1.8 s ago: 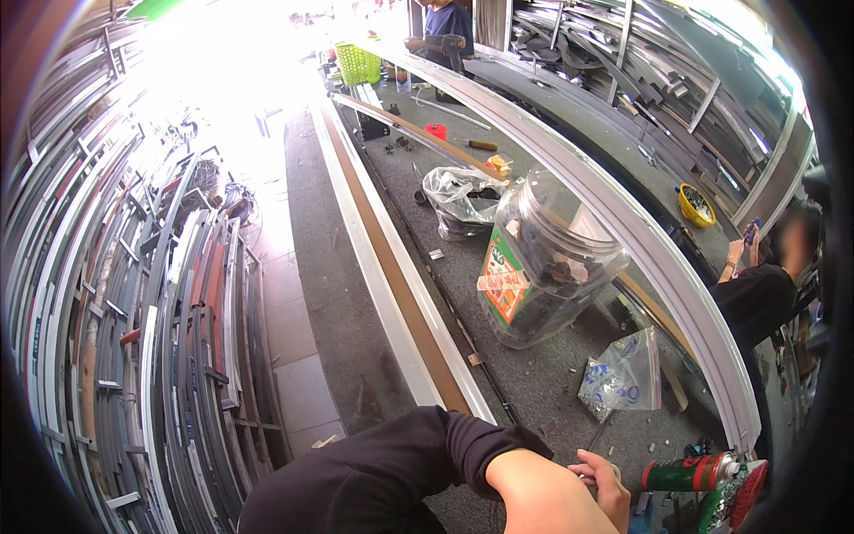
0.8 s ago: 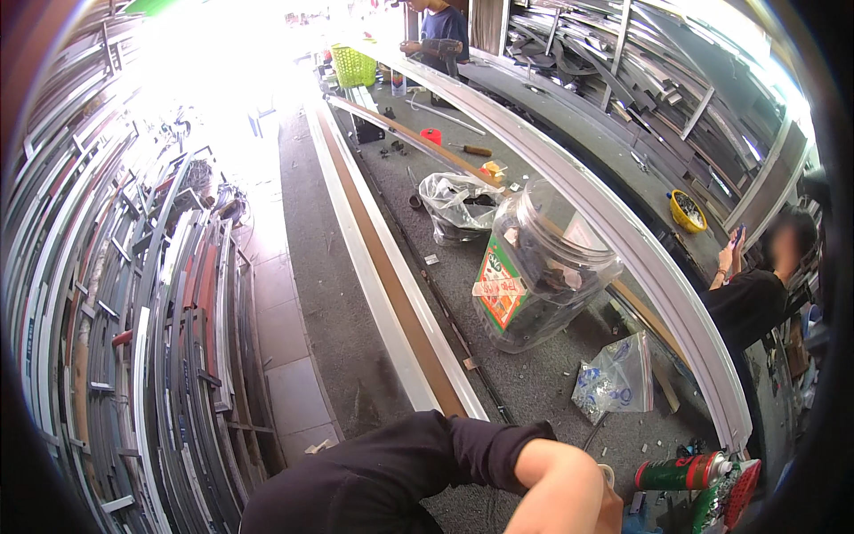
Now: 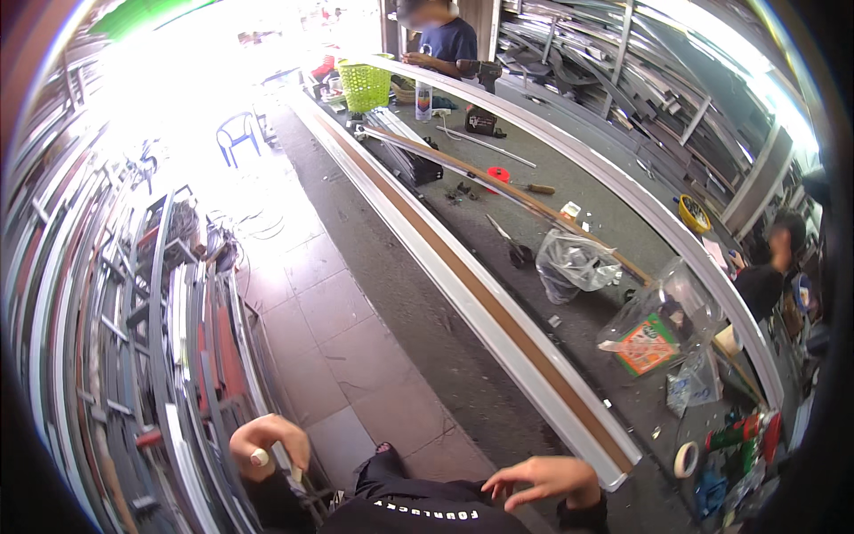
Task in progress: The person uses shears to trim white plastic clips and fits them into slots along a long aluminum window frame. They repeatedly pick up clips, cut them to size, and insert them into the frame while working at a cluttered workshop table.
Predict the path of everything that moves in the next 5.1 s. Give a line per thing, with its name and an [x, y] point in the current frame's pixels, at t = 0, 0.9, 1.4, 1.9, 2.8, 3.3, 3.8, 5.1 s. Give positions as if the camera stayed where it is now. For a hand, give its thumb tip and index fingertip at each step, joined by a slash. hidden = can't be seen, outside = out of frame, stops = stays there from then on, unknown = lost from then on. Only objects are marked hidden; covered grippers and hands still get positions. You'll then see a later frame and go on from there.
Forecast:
long brown frame bar: [534, 206] [516, 214] [484, 175] [432, 164] [422, 152] [416, 186] [405, 172] [359, 300]
left hand: [255, 461]/[310, 464] [318, 203]/[331, 228] [345, 146]/[350, 159] [356, 121]/[375, 127] [291, 63]/[296, 64] [322, 131]/[324, 131] [328, 136]/[332, 137] [344, 135]/[348, 136]
right hand: [505, 507]/[487, 489] [528, 229]/[540, 216] [486, 172]/[494, 167] [389, 150]/[395, 148] [587, 257]/[586, 232] [517, 187]/[516, 171] [399, 123]/[395, 121] [387, 272]/[388, 309]

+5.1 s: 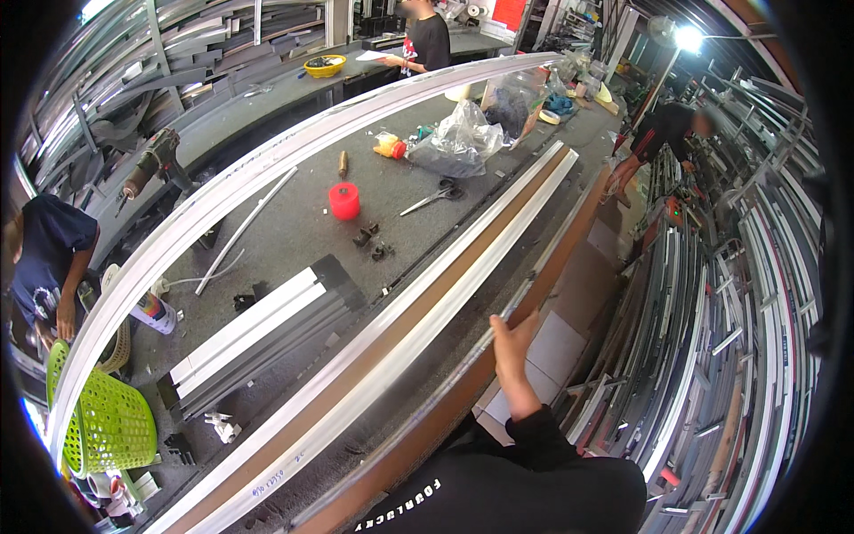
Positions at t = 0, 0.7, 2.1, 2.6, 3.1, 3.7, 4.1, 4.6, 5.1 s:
long brown frame bar: [478, 374] [460, 380] [466, 295] [466, 295] [466, 295] [466, 295] [466, 295] [466, 295] [476, 330]
black-handled scissors: [435, 196] [435, 196] [435, 196] [435, 196] [435, 196] [415, 217] [518, 193] [566, 152] [543, 127]
left hand: [218, 470]/[209, 464] [213, 468]/[204, 462] [256, 405]/[236, 380] [590, 271]/[595, 258] [533, 215]/[533, 201] [416, 231]/[409, 220] [521, 205]/[514, 197] [577, 166]/[574, 165] [568, 184]/[565, 186]
right hand: [491, 319]/[530, 302] [494, 311]/[536, 277] [621, 268]/[623, 242] [773, 288]/[780, 267] unknown

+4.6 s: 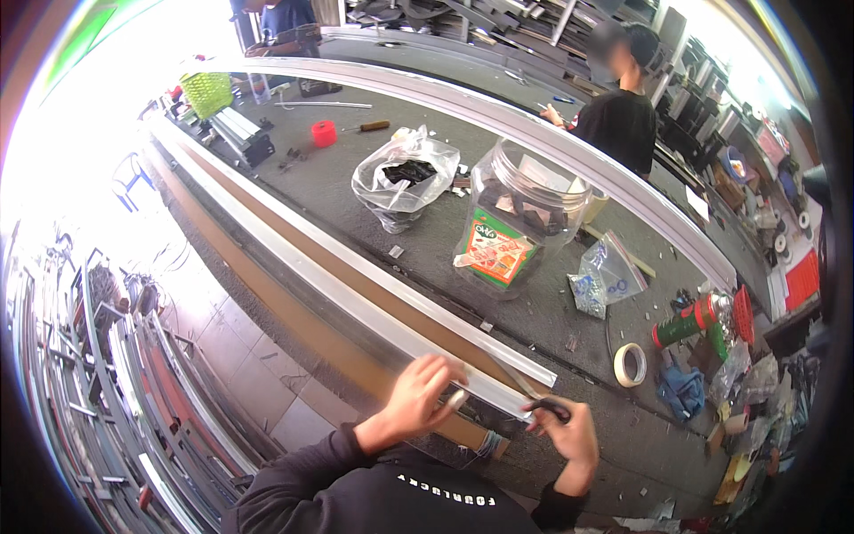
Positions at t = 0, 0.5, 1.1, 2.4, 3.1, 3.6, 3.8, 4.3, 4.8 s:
long brown frame bar: [274, 294] [278, 298] [298, 314] [304, 309] [294, 305] [288, 300] [292, 307] [306, 295] [304, 303]
black-handled scissors: [531, 394] [594, 351] stops
thin grey cord: [488, 445] [488, 445] [500, 441] [508, 439] [481, 439] [510, 447] [503, 448] [502, 417] [513, 435]
left hand: [467, 398]/[464, 387] [472, 410]/[465, 404] [476, 400]/[454, 408] [480, 395]/[462, 402] [467, 409]/[458, 410] [470, 411]/[461, 411] [467, 411]/[459, 410] [484, 385]/[466, 388] [478, 394]/[474, 401]
right hand: [532, 413]/[528, 401] [585, 368]/[605, 346] [491, 467]/[494, 462] [450, 488]/[453, 489] [651, 516]/[652, 515] [538, 461]/[511, 431] [541, 449]/[523, 453] [641, 508]/[637, 506] [549, 487]/[567, 468]

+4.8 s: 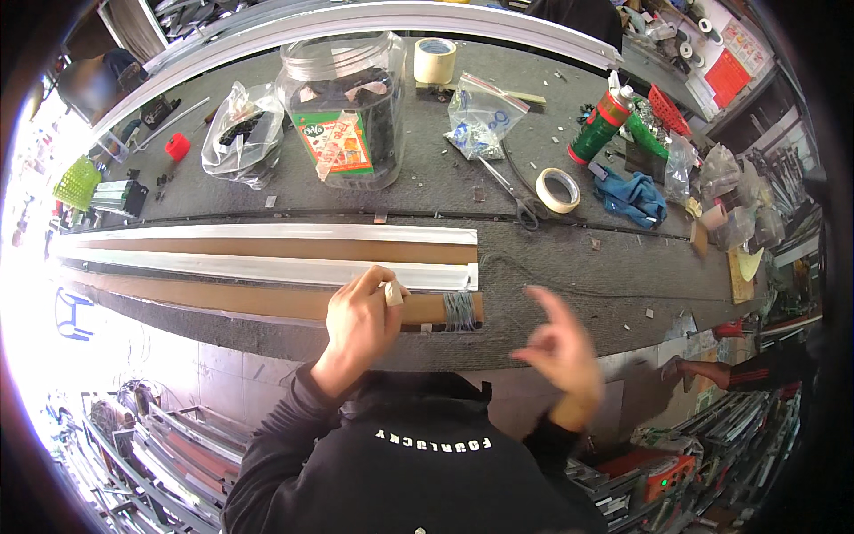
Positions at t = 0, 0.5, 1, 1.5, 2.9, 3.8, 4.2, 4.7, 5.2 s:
long brown frame bar: [227, 298] [228, 308] [220, 307] [241, 310] [200, 298] [236, 303] [248, 308] stops
thin grey cord: [459, 311] [459, 330] [457, 326] [479, 334] hidden [538, 333] [648, 315] [722, 314] [736, 292]
left hand: [393, 285]/[398, 294] [393, 298]/[401, 304] [387, 296]/[399, 304] [405, 306]/[404, 310] [452, 316]/[440, 310] [433, 324]/[434, 311] [550, 344]/[541, 318] [642, 286]/[612, 296] [685, 247]/[675, 263]
right hand: [536, 349]/[545, 321] [675, 328]/[671, 335] [510, 352]/[503, 318] [697, 350]/[688, 358] [713, 292]/[714, 277] [765, 397]/[767, 383] [786, 347]/[784, 339] [795, 324]/[792, 319] [779, 314]/[776, 319]

